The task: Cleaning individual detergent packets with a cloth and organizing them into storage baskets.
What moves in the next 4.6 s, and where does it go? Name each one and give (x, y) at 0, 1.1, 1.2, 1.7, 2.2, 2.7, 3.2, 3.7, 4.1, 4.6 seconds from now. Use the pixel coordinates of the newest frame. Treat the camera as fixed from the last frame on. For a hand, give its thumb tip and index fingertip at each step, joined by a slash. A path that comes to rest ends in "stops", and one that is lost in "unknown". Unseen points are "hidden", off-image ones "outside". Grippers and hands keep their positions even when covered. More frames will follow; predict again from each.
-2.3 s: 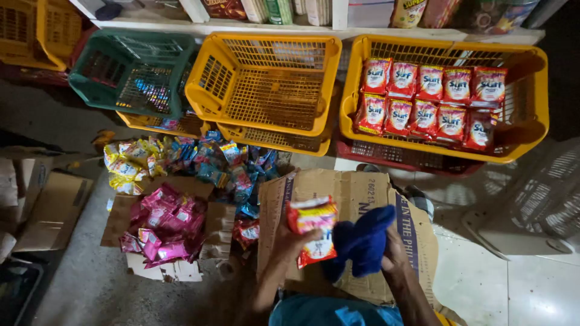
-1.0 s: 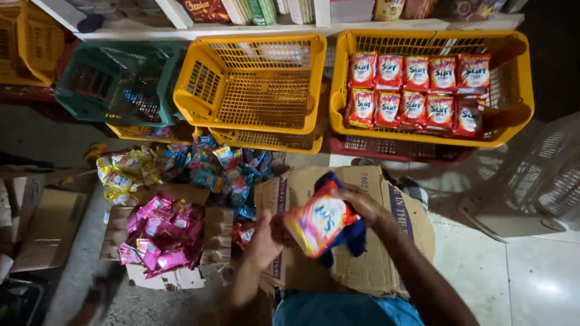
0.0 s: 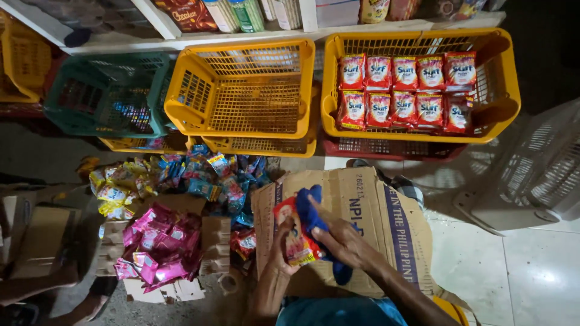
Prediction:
stack of red Surf detergent packets: (295, 234) (298, 228) (296, 223) (296, 217) (295, 215) (307, 232) (301, 223) (295, 221) (293, 224) (299, 224)
blue cloth: (319, 226) (352, 236) (343, 232) (322, 225) (318, 226) (337, 245) (328, 237) (329, 226) (325, 213) (331, 217)
left hand: (291, 218)/(308, 208) (281, 222)/(291, 221) (280, 221)/(288, 218) (298, 223)/(296, 218) (299, 224)/(302, 221) (296, 223)/(308, 228) (308, 217)/(297, 218) (279, 215)/(299, 210) (282, 216)/(299, 213) (287, 219)/(301, 212)
right hand: (316, 231)/(310, 199) (371, 221)/(366, 237) (361, 264)/(351, 244) (322, 243)/(315, 222) (320, 247)/(311, 216) (329, 213)/(319, 217) (328, 224)/(318, 212) (317, 252)/(319, 231) (317, 230)/(316, 213) (314, 243)/(310, 223)

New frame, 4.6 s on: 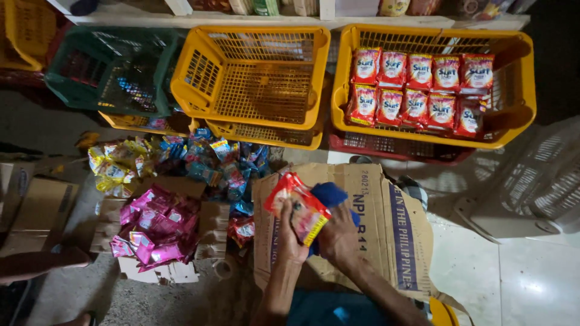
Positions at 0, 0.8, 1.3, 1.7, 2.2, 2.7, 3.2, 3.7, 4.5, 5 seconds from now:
stack of red Surf detergent packets: (298, 209) (296, 204) (292, 206) (292, 220) (296, 214) (310, 217) (303, 240) (294, 235) (318, 239) (313, 217)
blue cloth: (332, 204) (339, 236) (337, 237) (329, 234) (342, 257) (349, 281) (346, 275) (338, 262) (348, 266) (332, 228)
left hand: (287, 203)/(301, 197) (288, 214)/(299, 209) (286, 213)/(292, 213) (314, 228)/(296, 214) (314, 228)/(296, 210) (307, 232)/(306, 212) (288, 224)/(308, 229) (261, 224)/(289, 208) (266, 237)/(286, 229) unknown
right hand: (312, 229)/(310, 209) (300, 260)/(297, 227) (298, 248)/(297, 218) (331, 209)/(339, 192) (313, 235)/(300, 227) (324, 254)/(310, 238) (326, 231)/(312, 220) (323, 237)/(316, 224) (332, 224)/(323, 212) unknown

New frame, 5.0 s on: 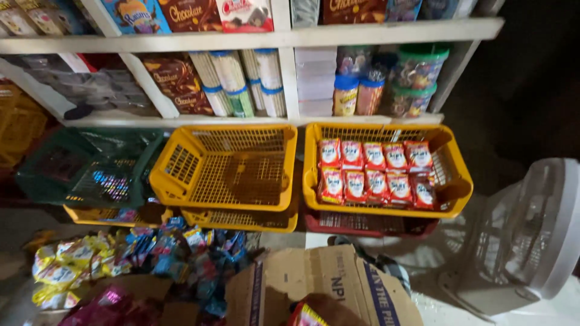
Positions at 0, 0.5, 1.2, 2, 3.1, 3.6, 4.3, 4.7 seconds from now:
stack of red Surf detergent packets: outside (288, 310) (281, 318) outside outside outside outside outside
blue cloth: outside (294, 294) outside outside stops

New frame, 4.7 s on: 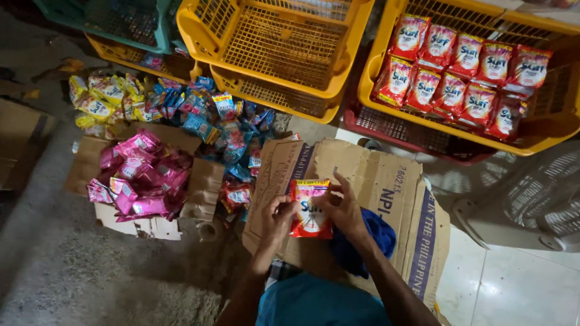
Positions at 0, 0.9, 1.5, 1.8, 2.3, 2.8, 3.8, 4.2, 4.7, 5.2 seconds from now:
stack of red Surf detergent packets: (311, 209) (311, 213) (307, 214) (308, 213) (300, 196) (305, 209) (342, 198) (336, 202) (344, 194) (369, 170)
left hand: (300, 205)/(293, 203) (315, 207)/(304, 208) (305, 203)/(299, 197) (295, 195)/(293, 196) (289, 192)/(283, 192) (301, 185)/(299, 193) (335, 230)/(323, 220) (308, 229)/(316, 206) (338, 205)/(323, 186) (382, 164)/(367, 159)
right hand: (315, 203)/(335, 176) (313, 200)/(325, 188) (310, 204)/(320, 189) (320, 189)/(321, 185) (300, 205)/(302, 178) (313, 196)/(326, 178) (388, 187)/(349, 169) (382, 189)/(342, 171) (369, 198)/(362, 192) (394, 181)/(394, 168)

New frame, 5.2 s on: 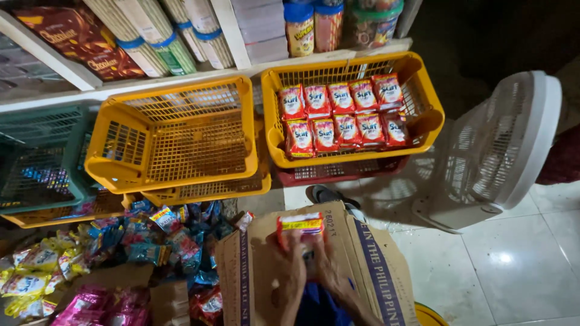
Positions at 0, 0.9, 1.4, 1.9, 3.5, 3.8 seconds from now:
stack of red Surf detergent packets: (301, 234) (319, 149) (324, 145) (319, 139) (322, 150) (322, 150)
blue cloth: (324, 305) hidden hidden hidden (341, 302) outside
flattened printed cardboard sheet: (315, 272) (315, 272) (315, 272) (315, 272) (329, 282) (364, 284)
left hand: (296, 234)/(286, 231) (292, 151)/(288, 142) (307, 166)/(294, 161) (301, 158)/(297, 142) (231, 293)/(241, 281) (304, 265)/(308, 256)
right hand: (318, 239)/(317, 225) (330, 136)/(329, 146) (330, 128)/(329, 134) (301, 141)/(307, 141) (289, 315)/(280, 286) (324, 310)/(314, 291)

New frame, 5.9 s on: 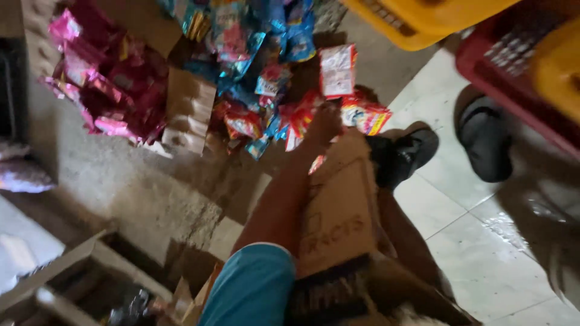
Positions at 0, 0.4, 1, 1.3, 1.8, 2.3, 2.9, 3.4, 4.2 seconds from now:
stack of red Surf detergent packets: (301, 118) (300, 69) outside outside outside hidden hidden outside outside
flattened printed cardboard sheet: hidden (365, 254) outside stops
left hand: (341, 121)/(338, 117) (293, 83)/(284, 76) outside outside outside outside outside outside (304, 325)/(293, 276)

